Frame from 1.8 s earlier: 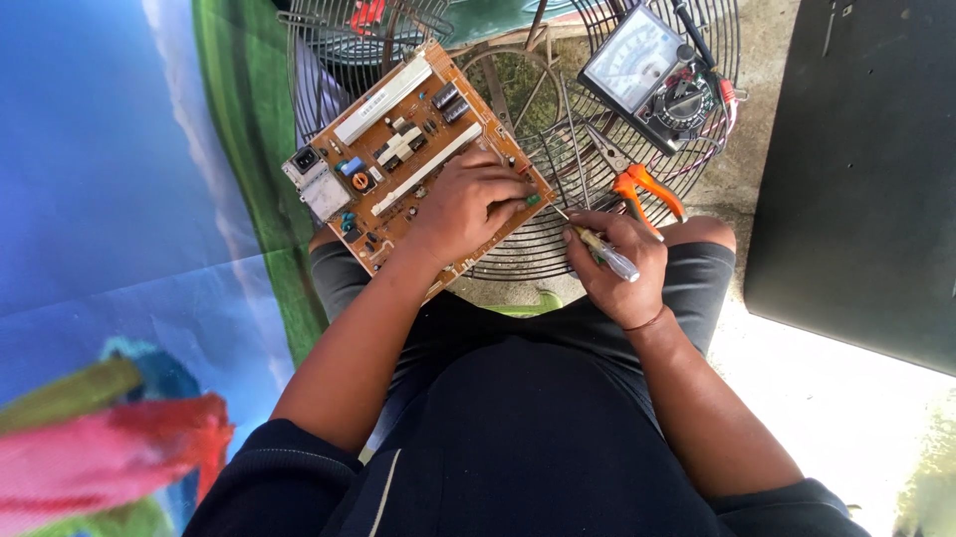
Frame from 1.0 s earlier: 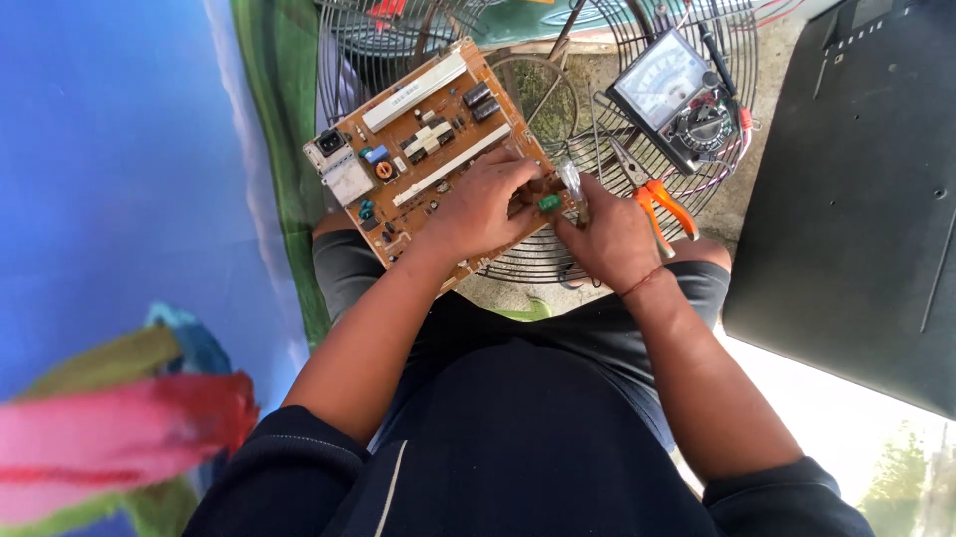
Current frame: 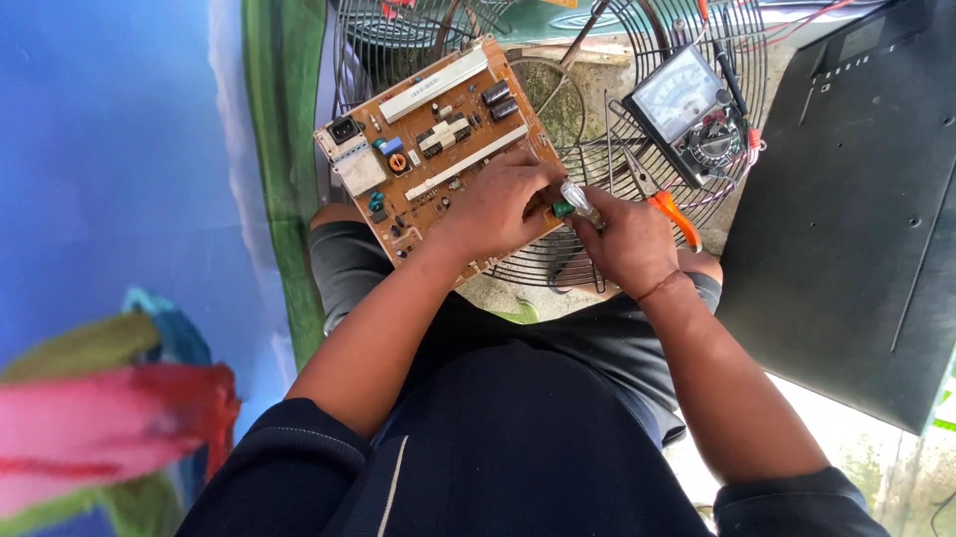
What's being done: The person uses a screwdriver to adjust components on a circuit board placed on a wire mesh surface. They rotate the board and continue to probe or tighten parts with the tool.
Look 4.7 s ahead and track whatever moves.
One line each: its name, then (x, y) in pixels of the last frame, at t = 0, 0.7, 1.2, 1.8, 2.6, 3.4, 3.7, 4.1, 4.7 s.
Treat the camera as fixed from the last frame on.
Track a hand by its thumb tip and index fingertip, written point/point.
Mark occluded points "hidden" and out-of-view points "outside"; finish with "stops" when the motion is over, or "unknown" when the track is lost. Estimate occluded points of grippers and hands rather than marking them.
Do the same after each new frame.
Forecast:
brown circuit board with white heatsinks: (447, 166) (447, 165) (444, 165) (444, 165) (453, 173) (440, 193) (449, 193) (449, 194) (445, 187)
clear-handled screwdriver: (584, 207) (567, 215) (569, 216) (567, 206) (584, 228) (584, 204) (579, 187) (651, 177) (577, 197)
left hand: (548, 209)/(561, 196) (546, 242)/(546, 157) (545, 243)/(548, 161) (547, 241)/(547, 161) (448, 180)/(440, 119) (439, 197)/(410, 141) (450, 202)/(415, 152) (471, 163)/(445, 136) (547, 125)/(547, 109)
right hand: (579, 223)/(578, 201) (582, 221)/(551, 198) (586, 220)/(554, 201) (577, 211)/(559, 188) (546, 245)/(550, 240) (543, 212)/(548, 190) (550, 192)/(550, 173) (637, 169)/(603, 167) (544, 187)/(549, 176)

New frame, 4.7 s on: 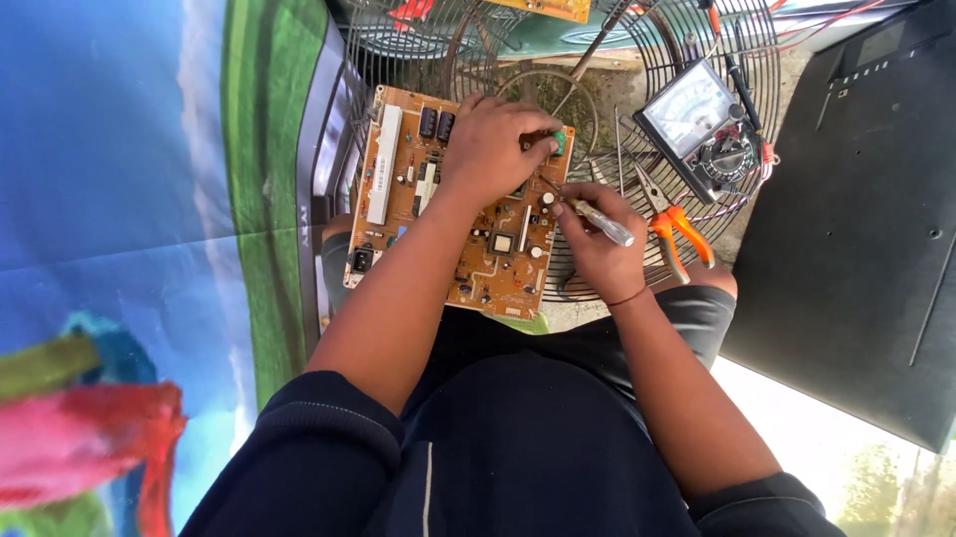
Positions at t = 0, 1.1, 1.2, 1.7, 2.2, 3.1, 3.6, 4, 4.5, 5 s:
right hand: (558, 204)/(563, 193) (566, 174)/(582, 180) (565, 175)/(581, 180) (568, 178)/(579, 183) (563, 175)/(579, 183) (560, 179)/(574, 184) (566, 176)/(577, 186) (562, 176)/(577, 183) stops

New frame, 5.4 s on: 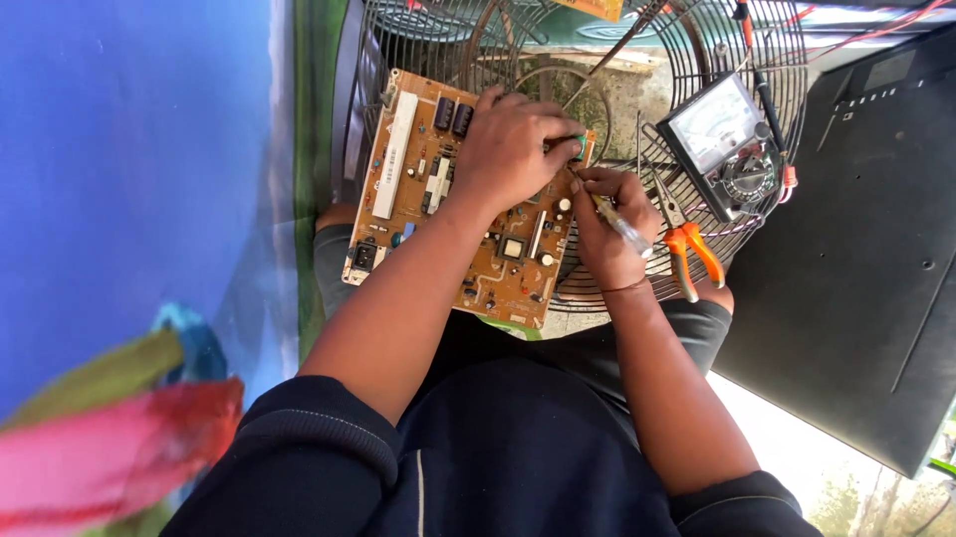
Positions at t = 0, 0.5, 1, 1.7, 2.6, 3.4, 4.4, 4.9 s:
clear-handled screwdriver: (611, 216) (620, 220) (645, 214) (654, 198) stops
right hand: (574, 183)/(593, 191) (579, 189)/(597, 196) (593, 196)/(604, 192) (600, 188)/(602, 191) (595, 182)/(604, 189) (587, 185)/(596, 193) (588, 183)/(598, 190) (599, 186)/(610, 192)

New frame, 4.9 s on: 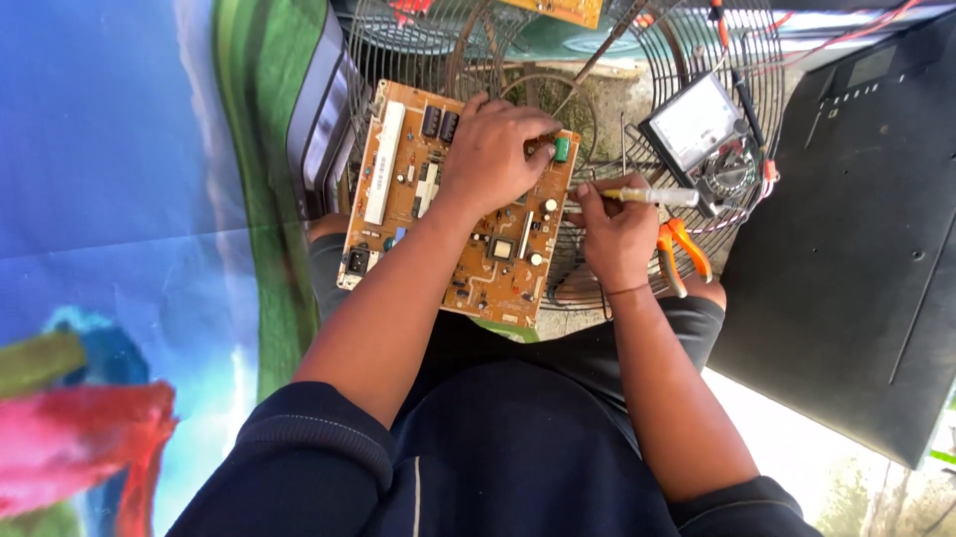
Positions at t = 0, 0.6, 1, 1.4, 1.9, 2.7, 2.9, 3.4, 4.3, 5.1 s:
clear-handled screwdriver: (638, 195) (629, 192) (629, 194) (624, 194) (635, 195) (624, 199) (605, 190) (603, 182) stops
right hand: (583, 186)/(595, 192) (572, 182)/(585, 187) (571, 184)/(584, 188) (569, 183)/(581, 190) (584, 182)/(595, 188) (568, 185)/(578, 187) (554, 183)/(562, 183) stops

